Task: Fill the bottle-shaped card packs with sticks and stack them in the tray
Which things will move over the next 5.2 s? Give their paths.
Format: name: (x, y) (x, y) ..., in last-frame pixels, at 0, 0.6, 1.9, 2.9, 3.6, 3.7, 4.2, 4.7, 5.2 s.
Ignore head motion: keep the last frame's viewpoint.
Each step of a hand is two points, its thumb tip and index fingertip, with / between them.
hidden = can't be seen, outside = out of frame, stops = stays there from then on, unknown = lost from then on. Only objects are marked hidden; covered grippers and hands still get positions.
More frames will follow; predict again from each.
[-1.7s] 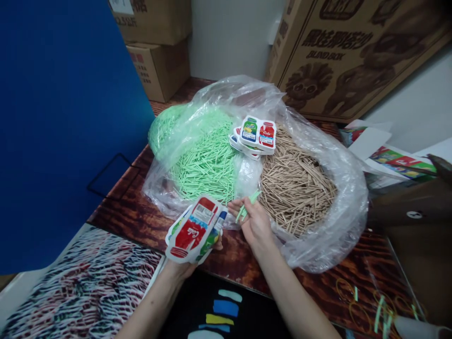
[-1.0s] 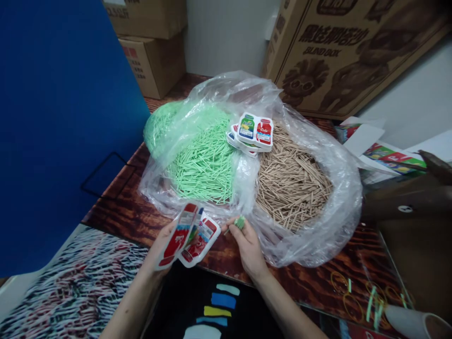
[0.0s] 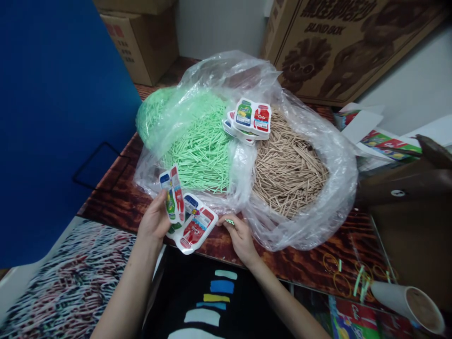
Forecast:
bottle-shaped card pack: (173, 196) (191, 209) (182, 215) (217, 233) (228, 232) (228, 231) (235, 221) (249, 210) (247, 205)
bunch of green sticks: (230, 222) (231, 221) (235, 188) (234, 179) (247, 191) (249, 192) (238, 188) hidden hidden
left hand: (172, 191)/(172, 190) (187, 200)/(183, 196) (177, 199)/(178, 201) (213, 207)/(215, 213) (226, 208)/(230, 212) (227, 208)/(231, 212) (226, 194)/(231, 195) (239, 186)/(241, 188) (245, 190)/(242, 196)
right hand: (225, 221)/(219, 226) (226, 220)/(220, 226) (227, 191)/(223, 194) (231, 172)/(233, 168) (245, 183)/(244, 186) (249, 184)/(246, 188) (240, 198)/(236, 180) (260, 193)/(253, 189) (256, 196)/(249, 196)

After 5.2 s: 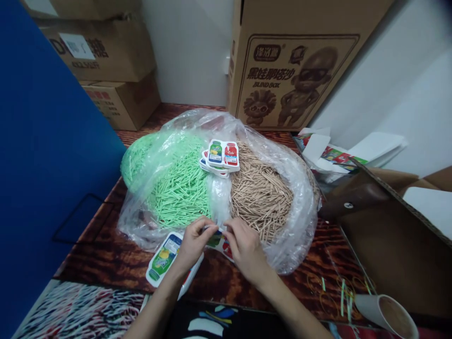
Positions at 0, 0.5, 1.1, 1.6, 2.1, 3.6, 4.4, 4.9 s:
bottle-shaped card pack: (220, 242) (215, 254) (223, 252) (220, 241) (216, 239) (218, 228) (219, 251) (183, 239)
bunch of brown sticks: hidden hidden hidden hidden (271, 183) (248, 242) (223, 276) (218, 261)
left hand: (217, 227)/(216, 233) (219, 252)/(215, 252) (230, 248)/(225, 252) (222, 239)/(223, 236) (220, 238)/(220, 233) (225, 227)/(223, 227) (224, 251)/(224, 246) (189, 236)/(187, 231)
right hand: (226, 232)/(220, 232) (221, 241)/(223, 250) (230, 238)/(237, 253) (272, 185)/(266, 187) (274, 180)/(270, 181) (245, 236)/(245, 240) (214, 265)/(216, 270) (216, 262)/(212, 268)

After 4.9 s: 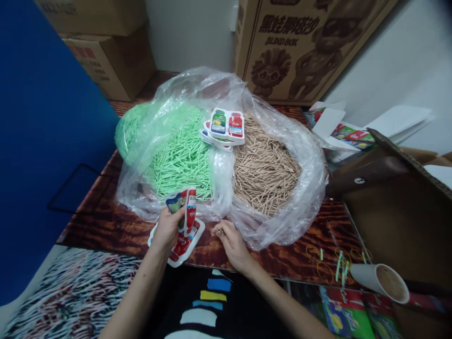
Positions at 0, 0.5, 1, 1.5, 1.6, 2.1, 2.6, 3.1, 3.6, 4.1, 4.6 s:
bottle-shaped card pack: (184, 209) (186, 214) (197, 216) (197, 216) (197, 217) (190, 215) (187, 217) (192, 222) (194, 225) (201, 228) (210, 226)
bunch of brown sticks: (220, 231) (244, 210) (256, 203) (268, 202) (267, 201) (225, 226) (223, 229) (229, 220) (226, 218) (228, 215) (232, 206)
left hand: (190, 206)/(187, 202) (194, 211)/(191, 207) (205, 216)/(201, 215) (205, 216)/(200, 216) (204, 216)/(199, 216) (198, 213)/(195, 211) (194, 216)/(192, 215) (198, 217)/(195, 220) (200, 219)/(199, 221) (207, 223)/(206, 224) (213, 219)/(214, 221)
right hand: (218, 232)/(213, 237) (245, 213)/(241, 216) (253, 204)/(253, 206) (265, 194)/(269, 200) (267, 193)/(272, 198) (218, 226)/(215, 230) (216, 228)/(211, 233) (222, 220)/(216, 224) (220, 218)/(215, 222) (222, 215)/(216, 219) (233, 202)/(227, 204)

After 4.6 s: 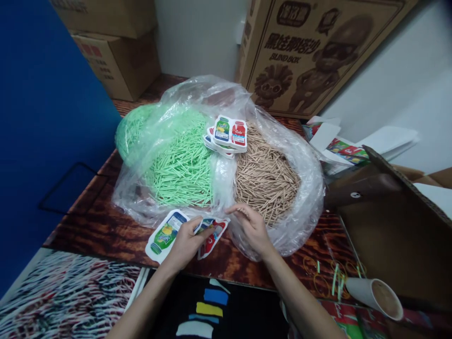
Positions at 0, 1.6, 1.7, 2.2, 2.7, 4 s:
bottle-shaped card pack: (210, 234) (216, 231) (216, 229) (213, 228) (221, 230) (142, 226)
bunch of brown sticks: (234, 215) (225, 215) hidden hidden hidden hidden
left hand: (215, 228)/(215, 229) (219, 228)/(219, 222) (218, 225)/(218, 219) (218, 224)/(215, 219) (224, 225)/(222, 222) (134, 219)/(133, 221)
right hand: (236, 210)/(229, 212) (229, 215)/(226, 206) (230, 218)/(226, 204) (250, 207)/(248, 203) (246, 211)/(249, 193) (170, 198)/(169, 202)

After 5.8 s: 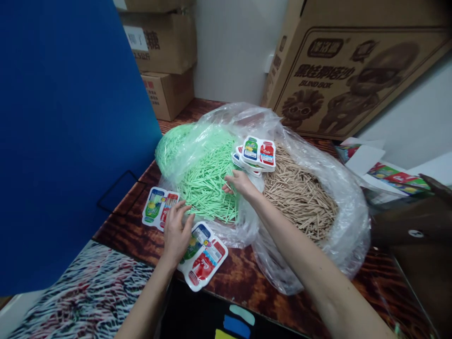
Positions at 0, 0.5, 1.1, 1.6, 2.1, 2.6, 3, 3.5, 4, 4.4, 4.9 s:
bottle-shaped card pack: (202, 256) (204, 255) (204, 252) (203, 244) (213, 247) (199, 245) (202, 250) (223, 252) (245, 262) (250, 241) (249, 253)
bunch of green sticks: (231, 185) (234, 236) (241, 256) (242, 253) (249, 243) (246, 216) (229, 210) (239, 209) (253, 222) hidden hidden
left hand: (191, 215)/(192, 209) (199, 239)/(195, 230) (192, 234)/(188, 238) (187, 229)/(189, 229) (196, 231)/(198, 233) (187, 229)/(188, 232) (191, 232)/(192, 236) (210, 235)/(211, 239) (228, 236)/(229, 238) (231, 229)/(235, 229) (242, 263)/(240, 253)
right hand: (223, 178)/(226, 178) (229, 231)/(226, 232) (235, 253)/(228, 258) (236, 251)/(228, 255) (243, 243)/(236, 248) (239, 219)/(237, 224) (230, 214)/(227, 217) (234, 201)/(232, 205) (248, 217)/(246, 220) (251, 234)/(245, 222) (249, 239)/(255, 250)

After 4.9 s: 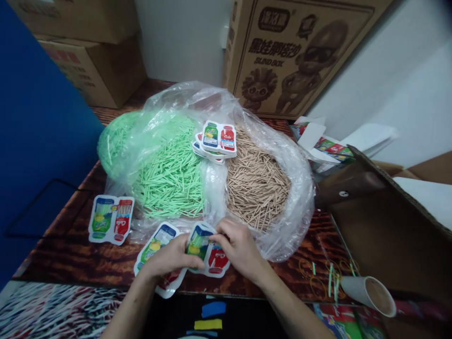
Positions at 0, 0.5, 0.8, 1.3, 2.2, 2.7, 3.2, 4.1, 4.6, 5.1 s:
bottle-shaped card pack: (208, 250) (214, 247) (214, 244) (210, 246) (206, 233) (227, 212) (209, 226) (174, 224) (176, 225) (189, 241)
bunch of brown sticks: hidden hidden hidden hidden (266, 176) (234, 236) (222, 265) (219, 249) (220, 250) (228, 237)
left hand: (206, 259)/(206, 248) (215, 244)/(215, 244) (216, 240)/(212, 246) (214, 244)/(211, 248) (210, 230)/(207, 230) (229, 212)/(228, 211) (212, 224)/(210, 224) (182, 223)/(180, 217) (183, 226)/(182, 221) (191, 239)/(186, 243)
right hand: (211, 233)/(218, 243) (219, 232)/(228, 246) (233, 216)/(231, 228) (249, 177)/(248, 178) (260, 171)/(266, 175) (227, 234)/(226, 236) (209, 256)/(211, 255) (213, 251)/(209, 253) (214, 250)/(208, 255) (221, 238)/(214, 242)

